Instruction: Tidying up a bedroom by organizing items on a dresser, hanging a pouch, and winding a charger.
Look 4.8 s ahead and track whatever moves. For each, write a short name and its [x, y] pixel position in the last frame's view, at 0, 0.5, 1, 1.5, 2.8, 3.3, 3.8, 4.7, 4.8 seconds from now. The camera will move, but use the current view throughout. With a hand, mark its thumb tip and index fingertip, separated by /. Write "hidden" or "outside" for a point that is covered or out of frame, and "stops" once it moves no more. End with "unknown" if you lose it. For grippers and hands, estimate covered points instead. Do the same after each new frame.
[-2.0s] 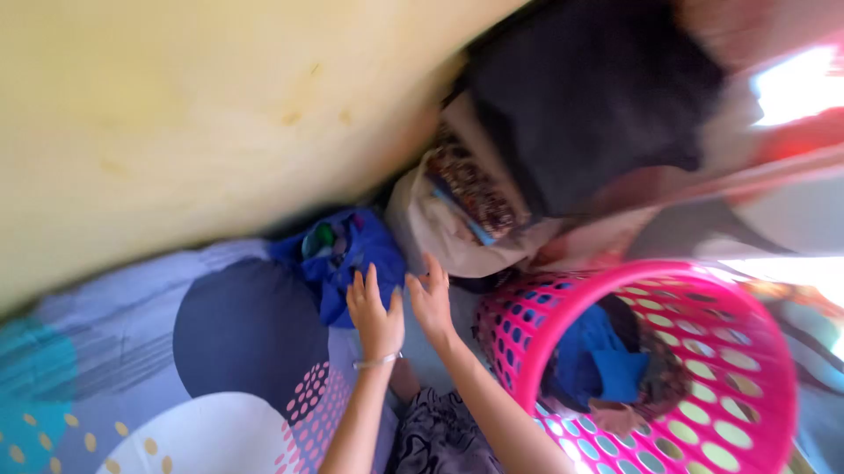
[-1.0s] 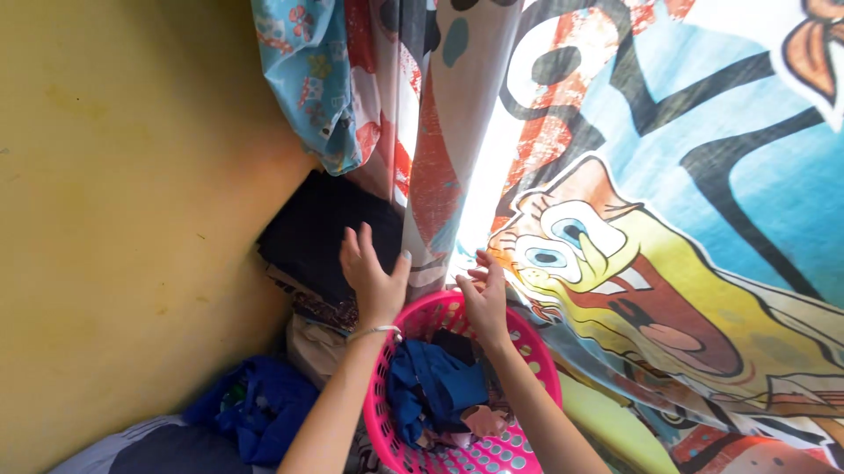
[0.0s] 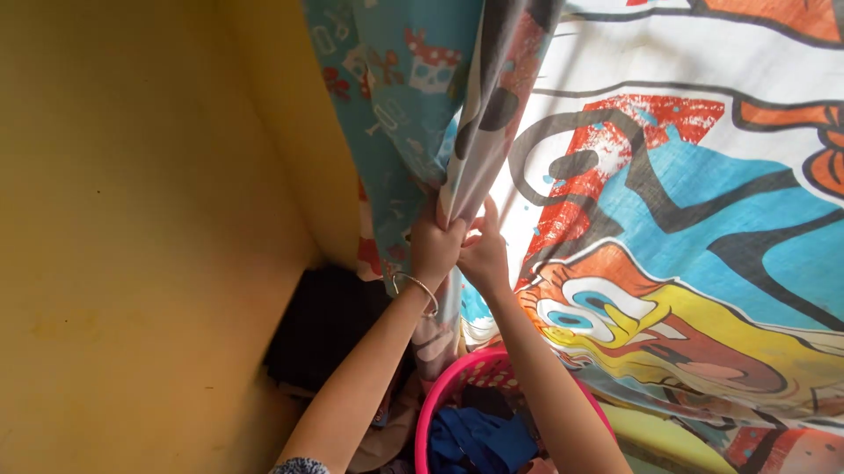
cartoon print curtain: [567, 184] [670, 229] [819, 276] [814, 297] [718, 275] [715, 276] [722, 279] [688, 245] [679, 240]
left hand: [462, 215]/[450, 189] [561, 245]/[538, 199] [726, 238]/[726, 212] [713, 252]/[735, 224] [565, 201]/[557, 183] [578, 176]/[579, 159] [601, 221]/[584, 193] [579, 180]/[548, 135] [600, 139]/[558, 91]
right hand: [440, 238]/[482, 187] [612, 241]/[612, 245] outside [720, 204]/[798, 179] [600, 200]/[616, 173] [624, 181]/[627, 166] [610, 206]/[640, 181] [563, 198]/[596, 171] [562, 184]/[624, 160]

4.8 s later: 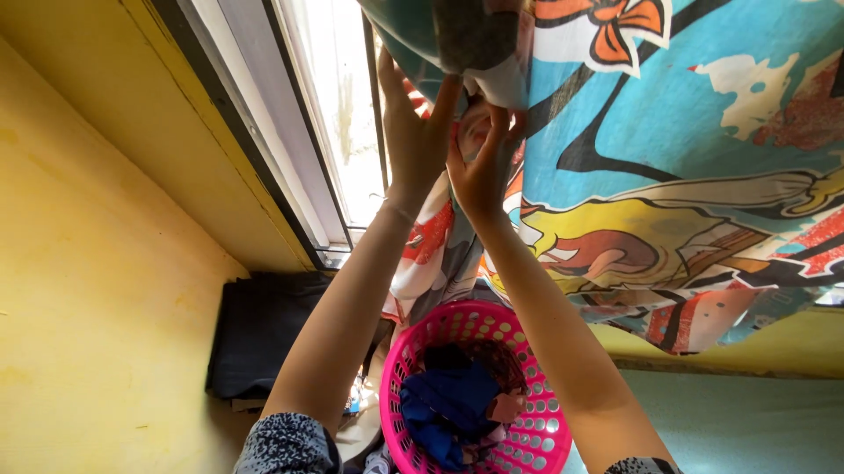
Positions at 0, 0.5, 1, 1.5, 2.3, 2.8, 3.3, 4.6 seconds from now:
cartoon print curtain: [580, 151] [591, 130] [628, 118] [645, 102] [696, 97] [659, 104] [657, 150] [527, 198]
left hand: [463, 79]/[405, 33] [366, 44]/[346, 12] outside [430, 7]/outside outside outside [413, 69]/[388, 22] [741, 461]/[778, 406]
right hand: [447, 132]/[498, 94] outside outside outside outside outside [470, 14]/outside [771, 454]/[840, 443]

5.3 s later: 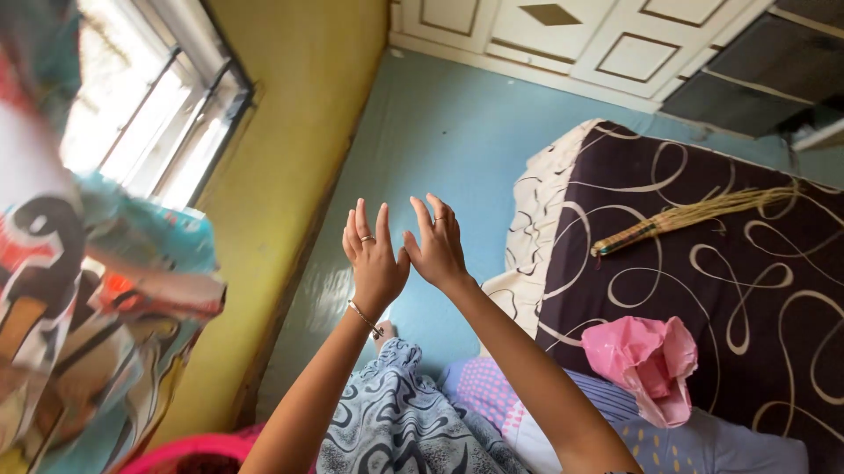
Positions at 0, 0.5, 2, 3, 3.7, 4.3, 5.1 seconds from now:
crumpled white paper scrap: [396, 53] [396, 53] [396, 53] [396, 53] [396, 53] [478, 105] [507, 104]
left hand: [403, 246]/[384, 209] [436, 171]/[427, 138] [492, 48]/[479, 27] [491, 47]/[475, 29] [496, 49]/[482, 29] [491, 53]/[478, 33] [519, 52]/[507, 30]
right hand: [406, 234]/[416, 199] [439, 163]/[452, 135] [493, 41]/[499, 22] [494, 38]/[495, 23] [494, 45]/[491, 32] [499, 58]/[495, 51] [523, 45]/[526, 34]

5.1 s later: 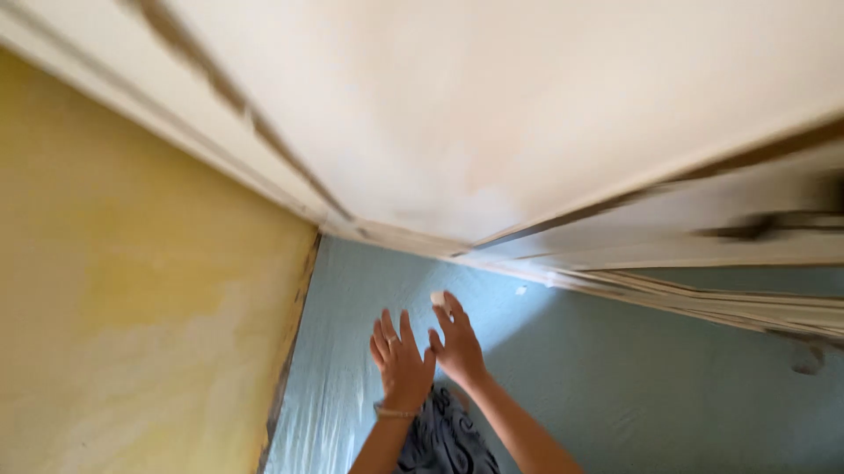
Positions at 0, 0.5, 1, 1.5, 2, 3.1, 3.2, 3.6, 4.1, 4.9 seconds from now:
crumpled white paper scrap: [438, 299] [549, 418] outside outside outside outside outside outside hidden hidden
left hand: [428, 349]/[401, 312] [490, 438]/[480, 389] outside/[576, 471] outside outside outside outside outside outside outside
right hand: [433, 331]/[436, 306] [499, 414]/[512, 390] outside outside outside outside outside outside outside outside

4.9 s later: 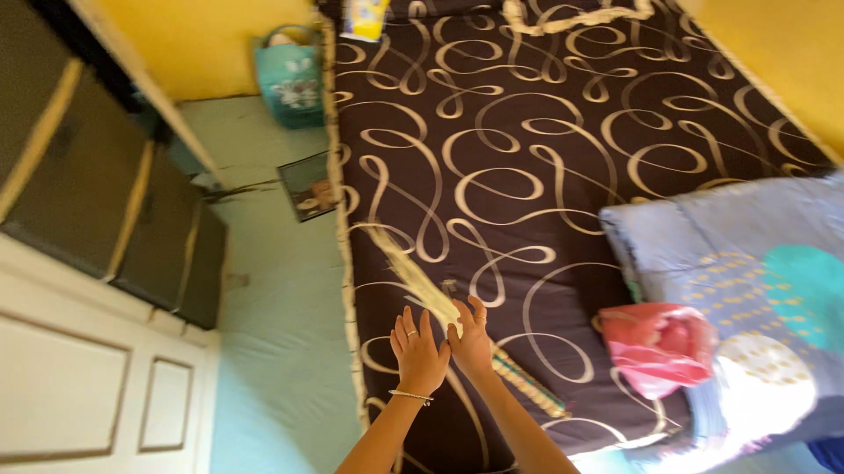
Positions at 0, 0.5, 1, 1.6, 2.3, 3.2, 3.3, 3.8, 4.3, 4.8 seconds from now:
left hand: [445, 343]/[422, 311] [348, 355]/[319, 327] [296, 343]/[261, 322] [247, 253]/[211, 236] [203, 147]/[161, 132] [100, 36]/[47, 10] [82, 22]/outside outside outside outside
right hand: [451, 326]/[453, 302] [350, 337]/[349, 311] [298, 324]/[292, 299] [246, 237]/[236, 216] [200, 134]/[186, 116] [97, 29]/[78, 15] [76, 14]/outside outside outside outside

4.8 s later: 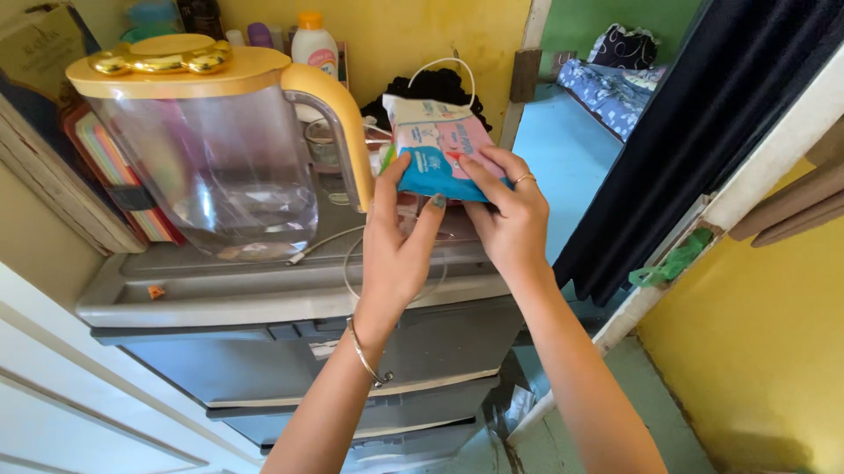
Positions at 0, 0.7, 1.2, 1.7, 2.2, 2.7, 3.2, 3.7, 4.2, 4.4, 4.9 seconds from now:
pink and blue baby wipes pack: [442, 147] [597, 249] [810, 424] outside outside outside outside outside outside outside outside
left hand: [437, 203]/[408, 156] [561, 274]/[549, 239] [750, 423]/[748, 372] outside outside outside outside outside outside outside outside
right hand: [467, 198]/[464, 158] [592, 328]/[612, 304] [797, 450]/[841, 409] outside outside outside outside outside outside outside outside

